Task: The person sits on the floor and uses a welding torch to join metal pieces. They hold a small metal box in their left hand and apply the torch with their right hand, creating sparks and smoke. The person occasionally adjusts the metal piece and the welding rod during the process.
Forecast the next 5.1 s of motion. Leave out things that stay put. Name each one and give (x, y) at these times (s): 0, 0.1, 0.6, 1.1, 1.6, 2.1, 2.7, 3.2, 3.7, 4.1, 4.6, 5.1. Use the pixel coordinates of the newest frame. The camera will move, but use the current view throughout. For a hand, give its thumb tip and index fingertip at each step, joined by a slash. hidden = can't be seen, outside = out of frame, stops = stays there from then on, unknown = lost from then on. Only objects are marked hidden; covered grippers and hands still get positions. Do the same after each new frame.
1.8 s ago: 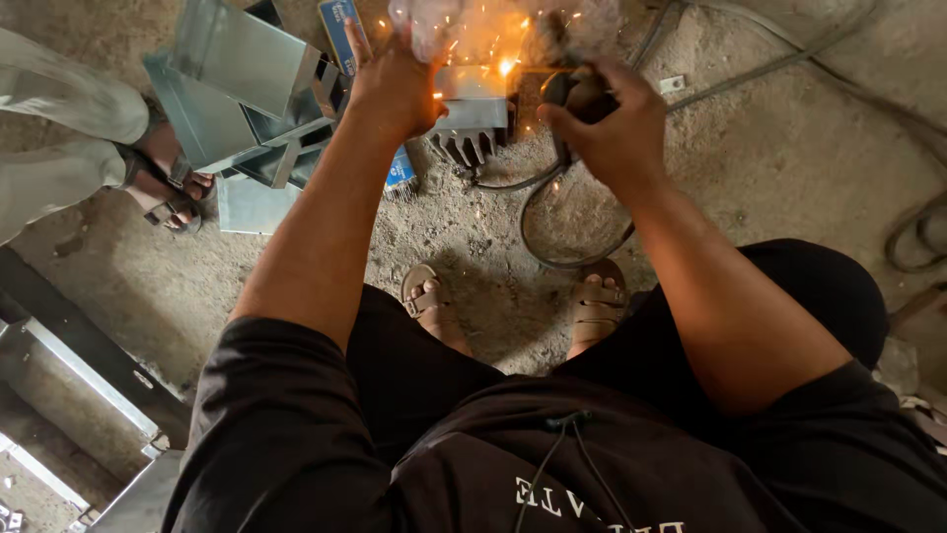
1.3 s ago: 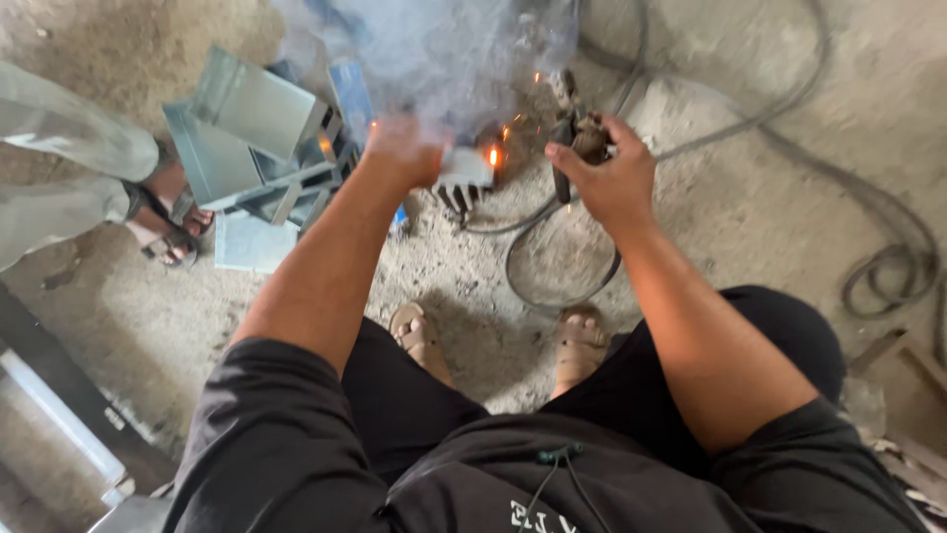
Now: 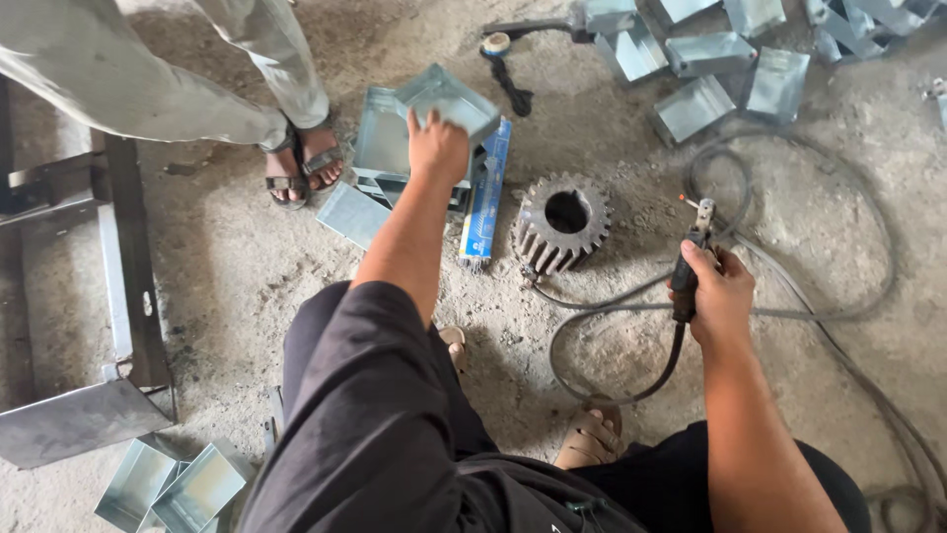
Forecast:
welding electrode holder with cable: (691, 261) (693, 262) (698, 258) (694, 255) (668, 257) (659, 250) (661, 253) (667, 255) (681, 242) (685, 242) (685, 244) (675, 246)
small galvanized metal box: (450, 107) (478, 112) (545, 221) (559, 212) (584, 204) (588, 197) (588, 196) (591, 194) (595, 193) (577, 190) (604, 188) (601, 206)
left hand: (457, 138)/(458, 137) (477, 140)/(478, 131) (585, 255)/(585, 244) (546, 183)/(551, 178) (556, 203)/(572, 183) (560, 198)/(556, 167) (564, 198)/(561, 165) (557, 191)/(570, 144) (567, 187)/(595, 118) (546, 223)/(561, 219) (570, 178)/(591, 164) (571, 186)/(598, 176)
right hand: (691, 247)/(696, 249) (689, 246)/(694, 250) (691, 250)/(698, 248) (687, 250)/(695, 249) (645, 262)/(685, 242) (633, 266)/(677, 240) (635, 266)/(666, 242) (651, 268)/(674, 244) (655, 253)/(692, 234) (656, 253)/(703, 233) (654, 254)/(701, 235) (646, 257)/(692, 238)

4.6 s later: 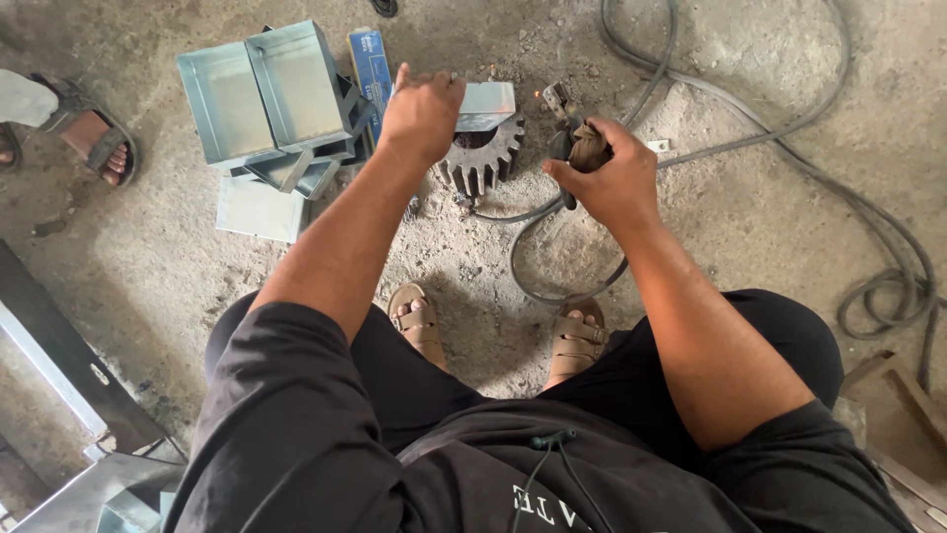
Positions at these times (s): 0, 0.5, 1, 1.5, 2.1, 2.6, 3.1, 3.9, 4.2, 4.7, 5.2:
welding electrode holder with cable: (574, 142) (566, 147) (567, 152) (567, 158) (584, 139) (584, 130) (576, 132) (560, 155) (557, 153) (558, 156) (561, 142)
small galvanized metal box: (479, 105) (482, 127) (487, 116) (488, 122) (489, 129) (460, 133) (450, 134) (468, 125) stops
left hand: (438, 110)/(454, 83) (441, 119)/(467, 95) (439, 115)/(467, 89) (437, 101)/(462, 17) (446, 135)/(467, 95) (420, 122)/(413, 88) (415, 159)/(407, 154) (447, 136)/(449, 108) (452, 136)/(442, 102) (440, 126)/(432, 105) (452, 124)/(445, 38)
right hand: (546, 167)/(589, 123) (540, 173)/(582, 129) (540, 174)/(577, 132) (541, 179)/(570, 141) (553, 153)/(588, 120) (558, 150)/(589, 124) (549, 152)/(589, 116) (537, 178)/(570, 136) (534, 178)/(570, 136) (534, 179)/(563, 137) (537, 165)/(567, 129)

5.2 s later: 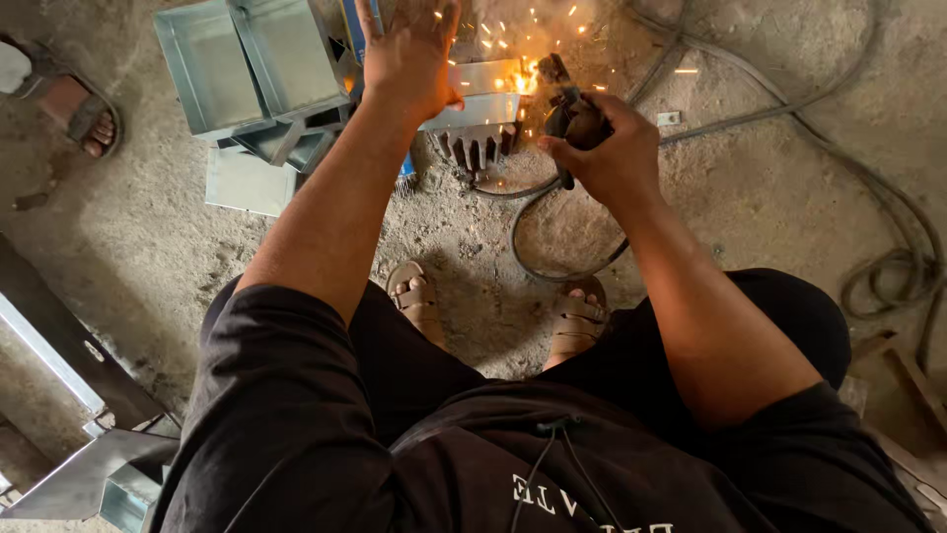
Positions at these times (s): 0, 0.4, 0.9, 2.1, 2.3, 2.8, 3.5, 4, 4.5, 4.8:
welding electrode holder with cable: (570, 118) (573, 123) (580, 129) (573, 128) (572, 129) (570, 132) (588, 118) (596, 108) (599, 102) (609, 105)
small galvanized metal box: (476, 93) (479, 96) (442, 99) (493, 105) (490, 103) (487, 108) (491, 104) (494, 102) (499, 108) (494, 153)
left hand: (456, 95)/(451, 1) (457, 101)/outside (434, 138)/(442, 127) (466, 115)/(473, 59) (468, 101)/(469, 47) (457, 81)/(462, 27) (471, 109)/(480, 21) (450, 91)/(472, 84) (457, 118)/(477, 81) (460, 146)/(475, 115)
right hand: (543, 142)/(577, 105) (549, 150)/(583, 109) (554, 149)/(598, 107) (542, 153)/(588, 107) (543, 154)/(586, 109) (545, 155)/(571, 109) (560, 130)/(596, 96) (566, 123)/(604, 91) (570, 120)/(619, 84) (576, 118)/(623, 86)

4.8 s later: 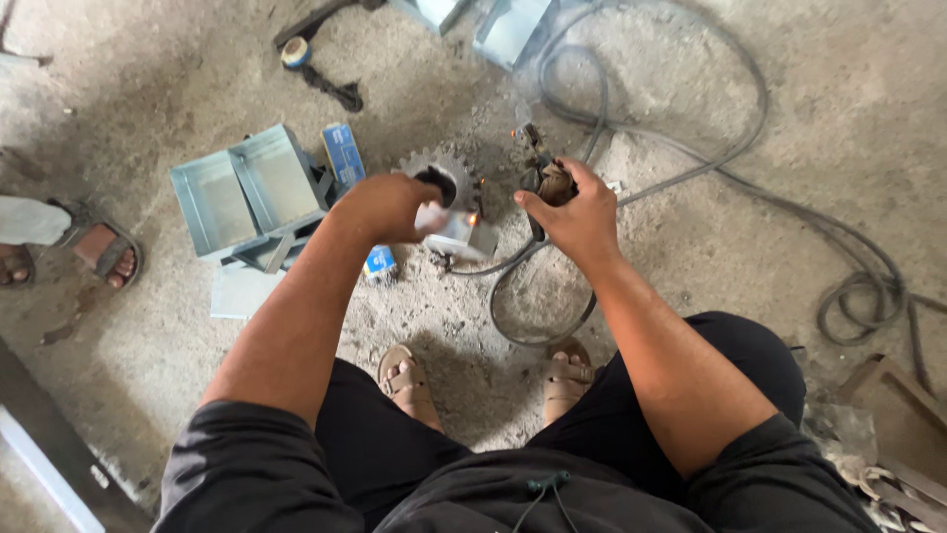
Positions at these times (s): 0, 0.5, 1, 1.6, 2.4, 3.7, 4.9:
welding electrode holder with cable: (546, 181) (549, 178) (542, 183) (545, 186) (537, 192) (518, 213) (526, 198)
small galvanized metal box: (277, 179) (277, 179) (272, 167) (407, 171) (437, 200) (442, 193) (444, 192)
left hand: (428, 234)/(438, 206) (331, 84)/(309, 65) (337, 202)/(314, 206) (382, 214)/(389, 209) (409, 197)/(412, 175) (419, 215)/(396, 177) (420, 205)/(404, 131)
right hand: (520, 196)/(555, 164) (525, 194)/(553, 169) (522, 199)/(553, 168) (524, 203)/(552, 171) (515, 210)/(548, 173) (499, 234)/(526, 199) (510, 217)/(533, 184)

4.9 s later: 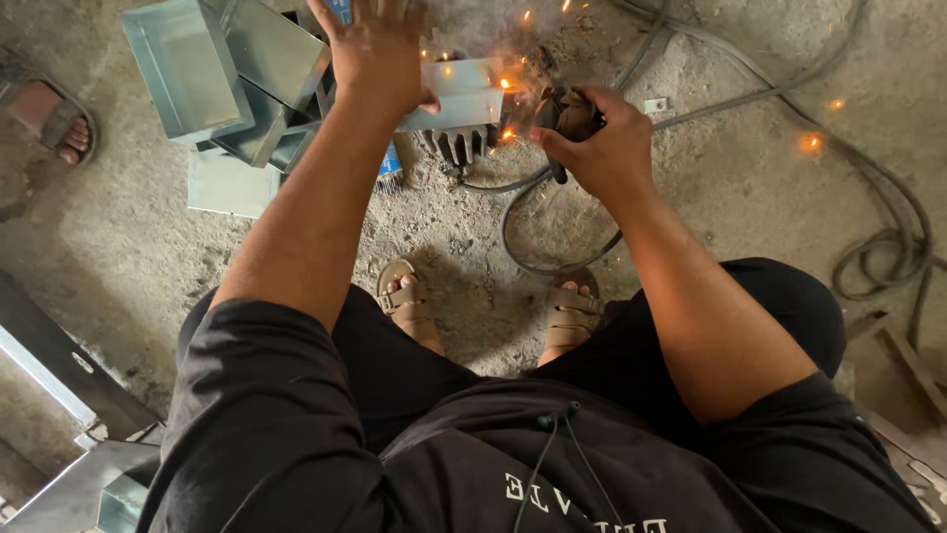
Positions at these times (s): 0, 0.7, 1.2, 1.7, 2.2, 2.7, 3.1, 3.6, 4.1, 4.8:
welding electrode holder with cable: (559, 113) (565, 108) (549, 109) (542, 111) (548, 120) (567, 93) (568, 87) (576, 89) (574, 89) (551, 109)
small galvanized metal box: (459, 93) (451, 96) (463, 87) (467, 91) (465, 91) (464, 90) (467, 98) (451, 72) (439, 73) (462, 78)
left hand: (428, 106)/(418, 5) (436, 113)/(445, 53) (428, 98)/(435, 82) (431, 102)/(441, 78) (420, 95)/(416, 73) (441, 105)/outside (419, 103)/(437, 79) (406, 82)/(335, 43) (400, 47)/(393, 32) (430, 89)/(430, 69)
right hand: (537, 134)/(570, 95) (536, 127)/(574, 90) (523, 137)/(561, 97) (518, 137)/(555, 99) (521, 141)/(552, 100) (538, 109)/(573, 78) (541, 109)/(576, 81) (545, 109)/(581, 81) (547, 111)/(580, 83) (529, 130)/(559, 101)

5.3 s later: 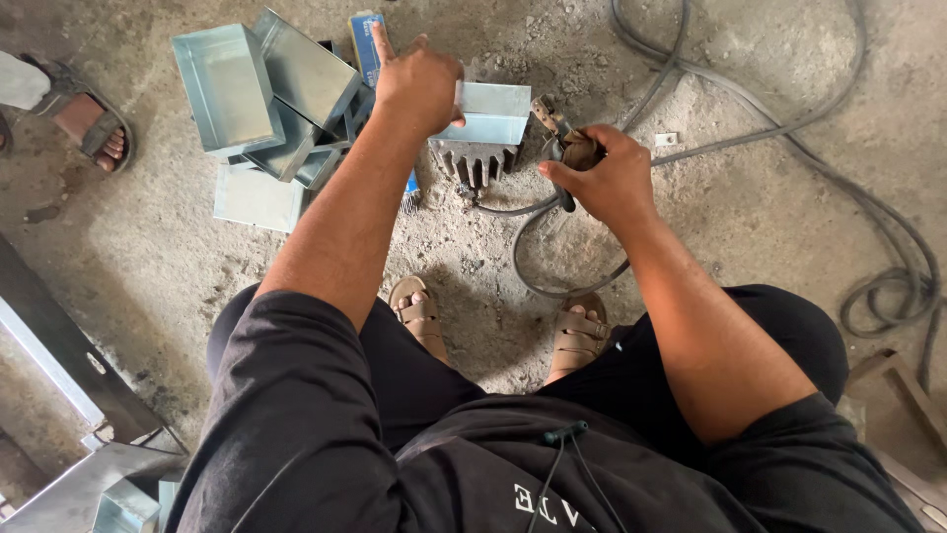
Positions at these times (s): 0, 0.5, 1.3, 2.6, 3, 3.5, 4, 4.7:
welding electrode holder with cable: (567, 148) (567, 148) (581, 141) (568, 142) (565, 143) (565, 142) (562, 146) (597, 122)
left hand: (458, 127)/(454, 82) (457, 124)/(452, 80) (462, 110)/(464, 41) (455, 111)/(475, 103) (457, 106)/(474, 97) (451, 108)/(472, 91) (453, 111)/(458, 99) (454, 123)/(471, 91)
right hand: (544, 168)/(574, 142) (545, 168)/(576, 139) (556, 153)/(587, 132) (550, 156)/(579, 134) (544, 160)/(577, 136) (544, 162)/(562, 130) (547, 165)/(572, 138) (571, 124)/(596, 106)

